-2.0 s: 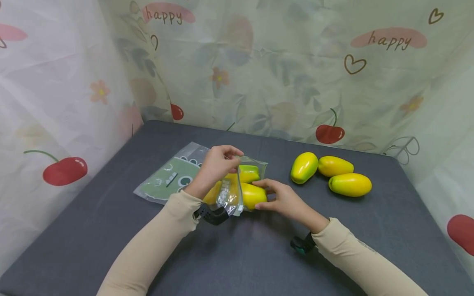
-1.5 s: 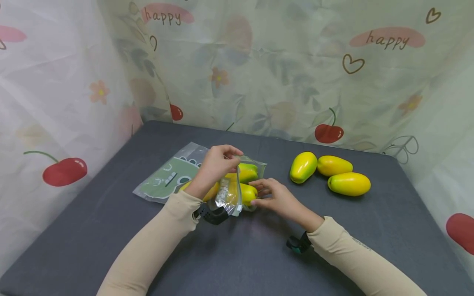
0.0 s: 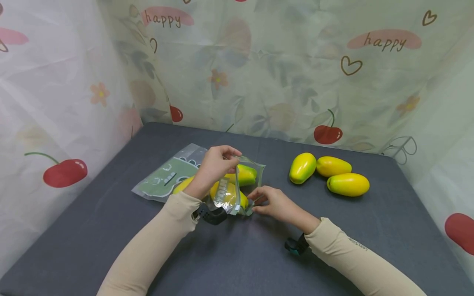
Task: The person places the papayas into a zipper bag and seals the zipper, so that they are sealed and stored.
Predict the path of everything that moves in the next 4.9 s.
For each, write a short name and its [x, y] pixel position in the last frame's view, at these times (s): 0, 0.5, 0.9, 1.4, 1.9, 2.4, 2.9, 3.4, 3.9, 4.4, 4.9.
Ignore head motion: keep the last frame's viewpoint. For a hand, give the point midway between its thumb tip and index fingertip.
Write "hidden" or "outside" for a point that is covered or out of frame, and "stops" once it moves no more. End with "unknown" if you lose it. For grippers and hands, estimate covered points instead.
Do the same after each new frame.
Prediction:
yellow-green papaya: [303, 168] [303, 168] [303, 168] [303, 168] [303, 168] [303, 168] [302, 167] [301, 166] [297, 166] [296, 164] [296, 161]
right hand: [250, 203] [250, 203] [256, 194] [271, 177] [297, 161] [305, 162] [304, 162] [301, 161] [296, 162] [296, 161] [297, 157]

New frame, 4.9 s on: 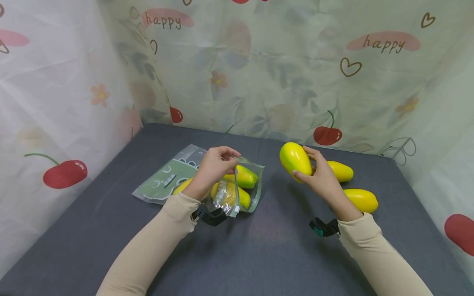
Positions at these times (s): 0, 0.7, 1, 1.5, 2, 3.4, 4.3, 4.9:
yellow-green papaya: [295, 162] [283, 179] [273, 194] [264, 198] [254, 196] [228, 196] stops
right hand: [297, 158] [283, 179] [272, 192] [265, 197] [258, 195] [245, 192] [246, 200] [248, 198]

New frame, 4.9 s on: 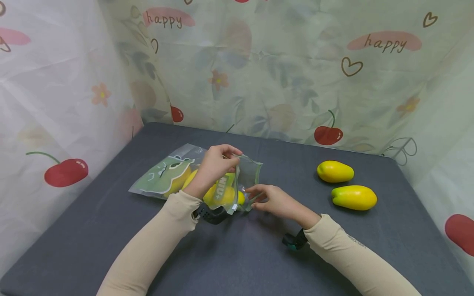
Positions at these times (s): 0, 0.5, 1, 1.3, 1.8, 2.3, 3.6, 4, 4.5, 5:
yellow-green papaya: [355, 197] [355, 197] [355, 197] [355, 197] [355, 197] [355, 197] [348, 195] [337, 184] [320, 175] [295, 176]
right hand: [248, 197] [267, 179] [305, 158] [328, 155] [353, 162] [354, 174] [345, 185] [336, 176] [319, 168] [294, 169]

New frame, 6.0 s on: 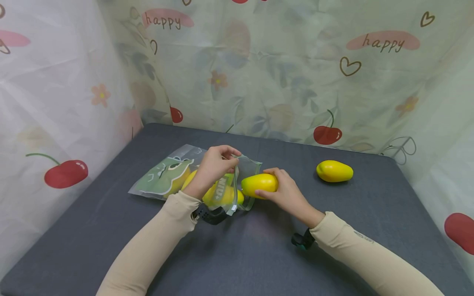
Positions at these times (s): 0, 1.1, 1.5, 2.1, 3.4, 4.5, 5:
yellow-green papaya: [259, 185] [243, 189] [237, 188] [233, 188] stops
right hand: [259, 180] [252, 186] [246, 189] [240, 192] [262, 172] [324, 152] [330, 162]

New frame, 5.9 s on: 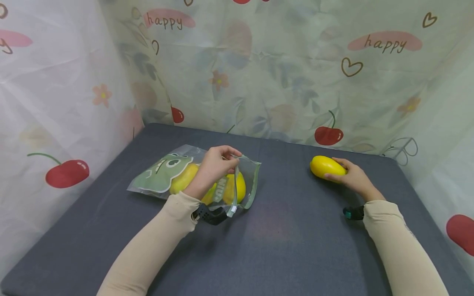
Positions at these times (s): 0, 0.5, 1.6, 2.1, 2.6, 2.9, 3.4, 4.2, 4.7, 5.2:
yellow-green papaya: [328, 169] [320, 155] [296, 156] [280, 172] [269, 191] [264, 196] [254, 198] [240, 194] [232, 192] [226, 195]
right hand: [325, 165] [319, 152] [296, 154] [279, 170] [267, 189] [263, 194] [254, 196] [249, 191] [247, 191] [243, 194]

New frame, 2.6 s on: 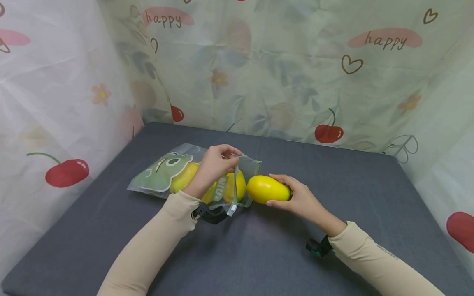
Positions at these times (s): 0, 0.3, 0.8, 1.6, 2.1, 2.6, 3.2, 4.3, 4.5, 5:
yellow-green papaya: [269, 190] [264, 195] [254, 197] [240, 193] [232, 190] [226, 194] [224, 197] [225, 193] stops
right hand: [267, 187] [263, 193] [254, 194] [249, 190] [247, 189] [243, 193] [242, 201] [251, 187] [249, 193] [236, 213]

